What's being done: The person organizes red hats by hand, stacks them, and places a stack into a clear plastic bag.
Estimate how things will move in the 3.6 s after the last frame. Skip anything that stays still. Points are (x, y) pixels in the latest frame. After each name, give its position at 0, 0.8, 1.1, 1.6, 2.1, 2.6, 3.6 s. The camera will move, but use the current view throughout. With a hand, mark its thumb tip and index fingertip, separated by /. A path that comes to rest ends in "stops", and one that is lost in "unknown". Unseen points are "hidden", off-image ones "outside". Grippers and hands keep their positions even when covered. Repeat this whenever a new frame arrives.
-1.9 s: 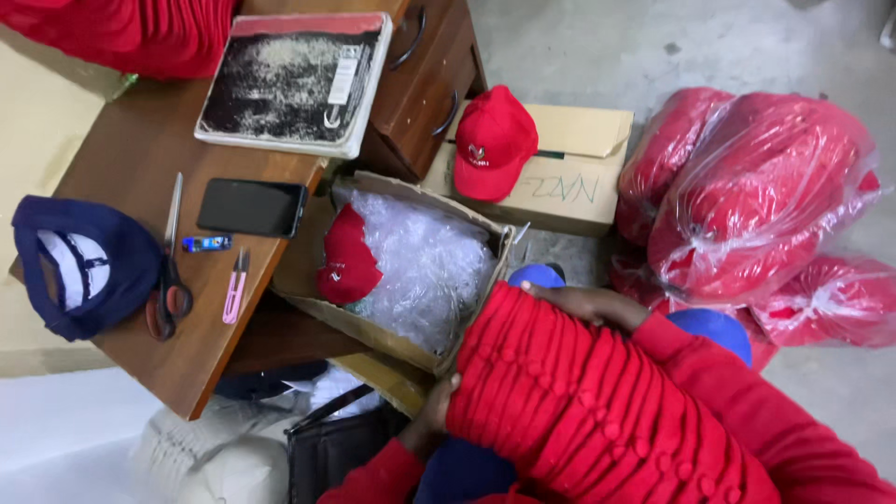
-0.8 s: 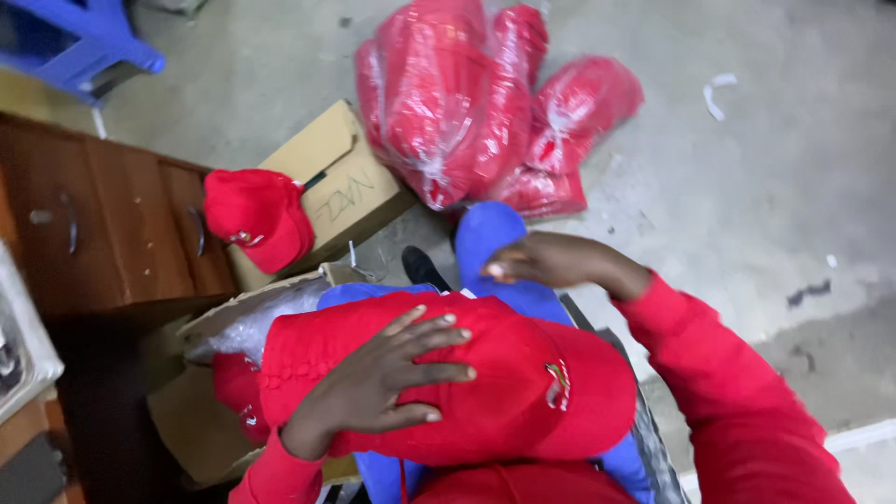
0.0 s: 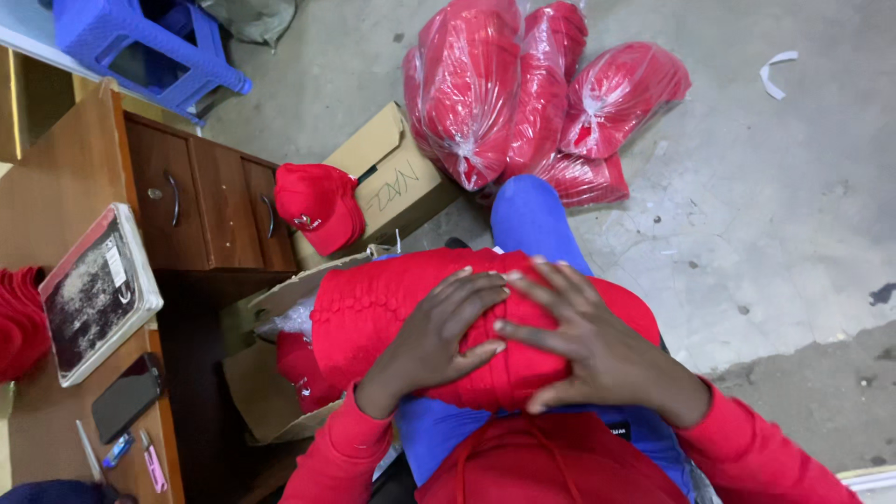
stack of nested red caps: (469, 329) (515, 329) (493, 334) (472, 327) (474, 323) (456, 322) (455, 330)
single red cap: hidden (679, 339) (605, 340) (651, 327) (640, 342) (581, 338) hidden
left hand: (504, 348)/(510, 294) (494, 336)/(492, 303) (514, 360)/(491, 351) (455, 340)/(465, 322) (478, 342)/(477, 320) (482, 334)/(501, 321) (306, 319)/(289, 312)
right hand: (531, 411)/(503, 322) (691, 330)/(667, 322) (550, 374)/(534, 339) (664, 331)/(657, 315) (632, 349)/(623, 331) (589, 368)/(591, 349) (528, 279)/(525, 277)

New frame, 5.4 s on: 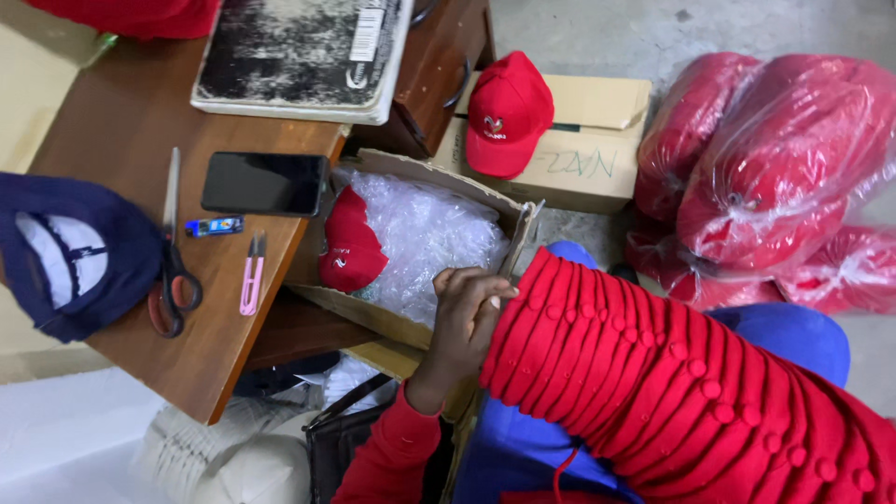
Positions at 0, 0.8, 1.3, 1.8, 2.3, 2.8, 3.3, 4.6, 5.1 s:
stack of nested red caps: (686, 392) (703, 389) (713, 393) (689, 391) (695, 396) (685, 394) stops
left hand: (496, 297)/(514, 288) (545, 312)/(572, 308) (567, 313)/(596, 312) (571, 336)/(607, 333) (589, 343)/(618, 346) (604, 360)/(640, 356) (617, 360)/(653, 347) (623, 359)/(655, 358) (634, 370)/(662, 365)

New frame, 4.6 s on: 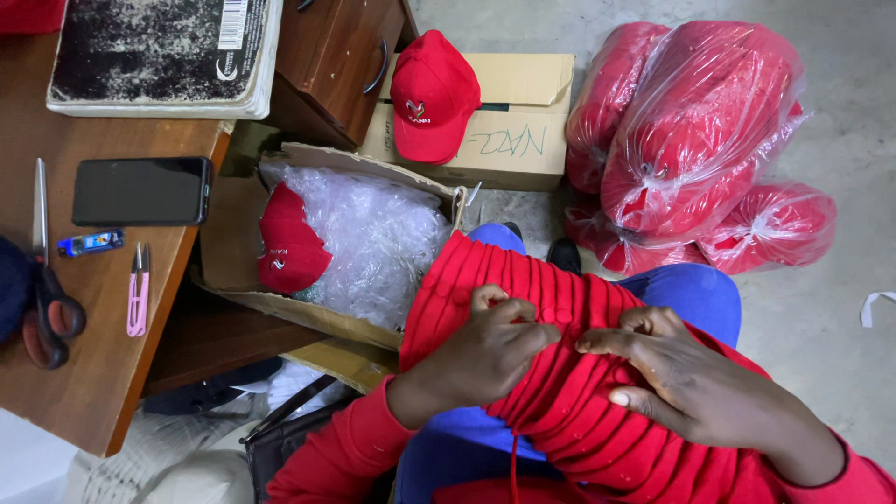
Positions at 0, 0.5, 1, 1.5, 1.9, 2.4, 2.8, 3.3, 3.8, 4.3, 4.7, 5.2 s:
stack of nested red caps: (588, 364) (584, 366) (594, 379) (600, 387) (601, 393) (602, 392) (607, 397) (612, 404) (618, 413) (629, 414) (628, 410) (633, 416)
left hand: (528, 341)/(556, 337) (538, 351)/(564, 342) (541, 371)/(569, 371) (547, 377)/(584, 379) (562, 392)/(589, 389) (573, 422)/(611, 422) (580, 421)/(618, 427) (600, 445)/(641, 448) (613, 459)/(657, 468) (643, 467)/(693, 480) (657, 456)/(692, 461) (659, 459)/(702, 465)
right hand: (615, 401)/(584, 351) (613, 400)/(585, 347) (603, 390)/(568, 339) (612, 373)/(572, 336) (610, 371)/(574, 340) (608, 372)/(572, 341) (614, 375)/(573, 338) (721, 354)/(666, 328) (894, 339)/(821, 345) outside/(838, 374) stops

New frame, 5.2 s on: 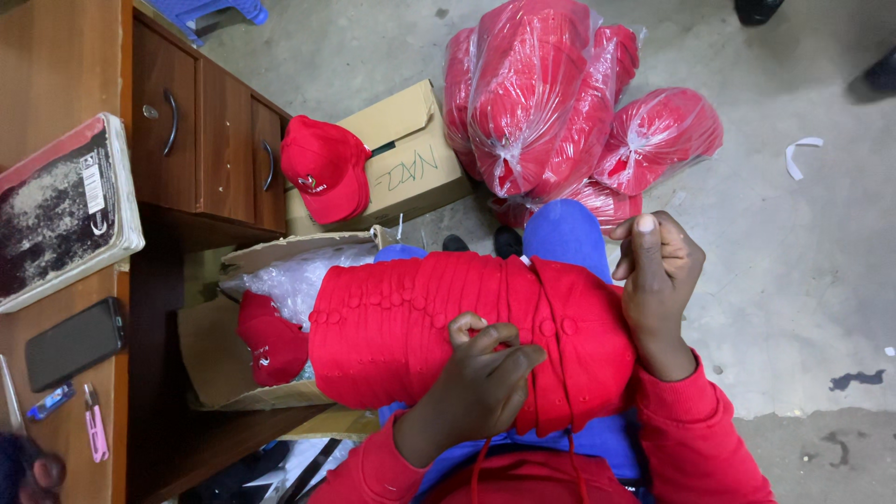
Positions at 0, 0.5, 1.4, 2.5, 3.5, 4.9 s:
stack of nested red caps: (473, 343) (471, 339) (441, 330) (446, 340) (436, 333) (432, 332)
single red cap: hidden hidden (778, 281) hidden hidden (333, 332)
left hand: (516, 369)/(543, 358) (515, 371)/(541, 363) (576, 416)/(576, 354) (298, 310)/(320, 309) (491, 389)/(510, 350) (459, 387)/(482, 348)
right hand: (648, 216)/(614, 239) (649, 262)/(605, 248) (620, 306)/(584, 268) (573, 349)/(542, 317) (563, 386)/(550, 351) (518, 404)/(476, 342)

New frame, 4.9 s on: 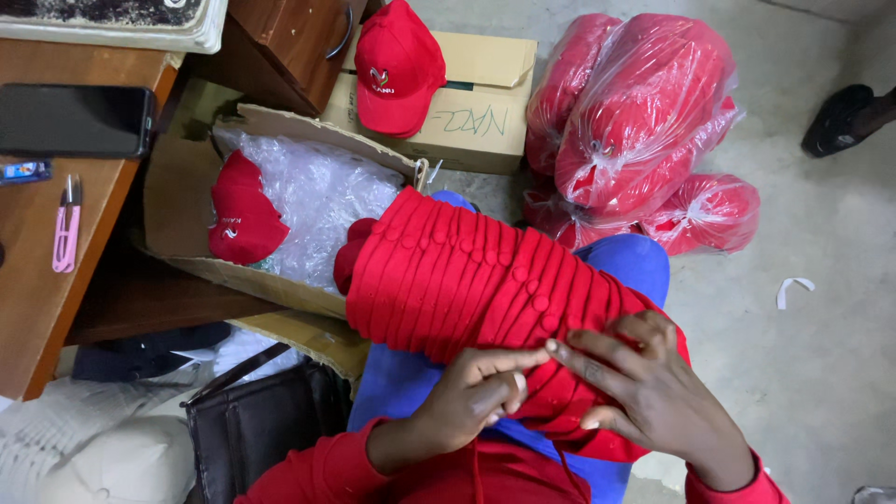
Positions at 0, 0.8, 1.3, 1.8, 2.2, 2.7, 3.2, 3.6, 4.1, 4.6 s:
left hand: (520, 382)/(551, 353) (489, 368)/(521, 331) (498, 365)/(532, 345) (477, 361)/(509, 323) (474, 362)/(507, 323) (501, 374)/(533, 349) (471, 365)/(499, 336) (487, 363)/(519, 345) (493, 383)/(529, 349) (474, 358)/(499, 324)
right hand: (584, 428)/(561, 348) (570, 432)/(543, 345) (552, 420)/(540, 352) (554, 427)/(537, 340) (555, 428)/(537, 338) (554, 435)/(524, 340) (544, 406)/(510, 319) (546, 383)/(530, 342) (530, 382)/(517, 335) (517, 382)/(499, 320)

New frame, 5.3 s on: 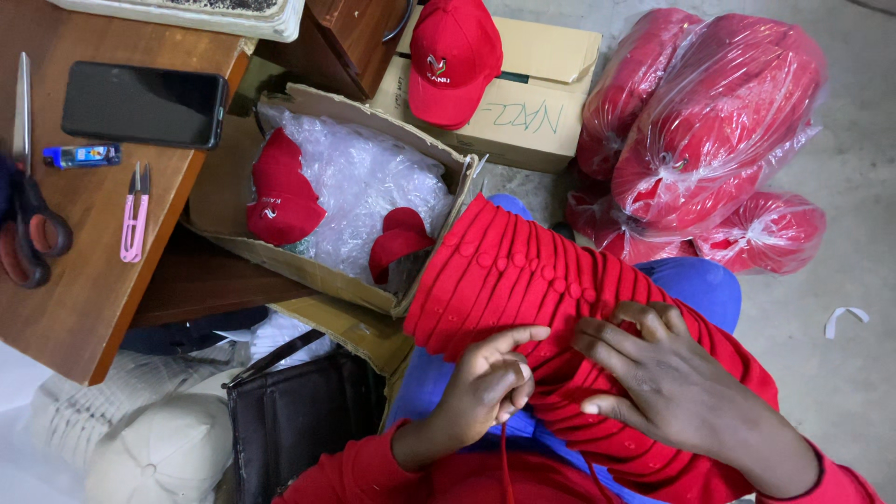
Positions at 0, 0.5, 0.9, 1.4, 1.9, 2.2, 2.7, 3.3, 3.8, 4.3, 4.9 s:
left hand: (524, 373)/(550, 334) (515, 379)/(536, 331) (516, 374)/(541, 333) (499, 373)/(522, 323) (488, 365)/(505, 316) (501, 384)/(526, 330) (481, 359)/(499, 315) (463, 359)/(481, 311) (473, 361)/(499, 323) (441, 341)/(461, 295) (443, 337)/(464, 295)
right hand: (583, 410)/(577, 346) (575, 385)/(563, 337) (571, 388)/(572, 361) (563, 403)/(551, 343) (552, 387)/(538, 325) (543, 396)/(518, 321) (543, 390)/(521, 325) (524, 367)/(511, 313) (519, 383)/(503, 309) (521, 378)/(504, 314) (520, 376)/(502, 313)

